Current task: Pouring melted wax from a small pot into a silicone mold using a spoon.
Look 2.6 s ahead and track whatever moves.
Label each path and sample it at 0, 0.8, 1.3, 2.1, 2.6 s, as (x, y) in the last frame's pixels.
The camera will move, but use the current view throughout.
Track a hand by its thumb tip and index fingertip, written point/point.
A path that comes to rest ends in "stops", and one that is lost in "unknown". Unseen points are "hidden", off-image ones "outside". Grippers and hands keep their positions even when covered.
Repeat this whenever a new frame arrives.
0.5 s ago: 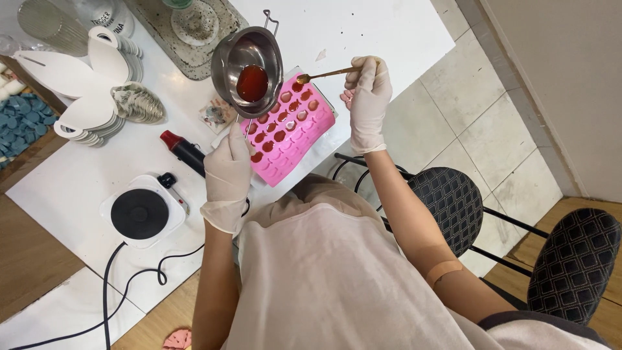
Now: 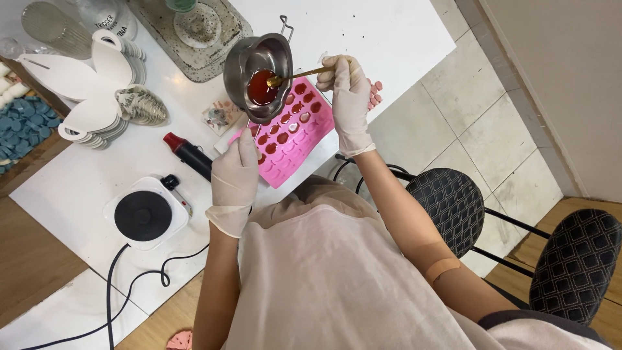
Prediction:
small steel melting pot: (258, 77) (259, 79) (243, 78) (239, 77) (250, 84)
long gold spoon: (304, 74) (310, 83) (318, 88) (318, 86) (295, 79)
left hand: (248, 136)/(255, 148) (248, 137)/(258, 153) (234, 135)/(250, 156) (232, 135)/(247, 157) (241, 141)/(250, 153)
right hand: (342, 60)/(327, 64) (350, 67)/(334, 73) (357, 72)/(342, 79) (353, 73)/(339, 78) (334, 62)/(320, 67)

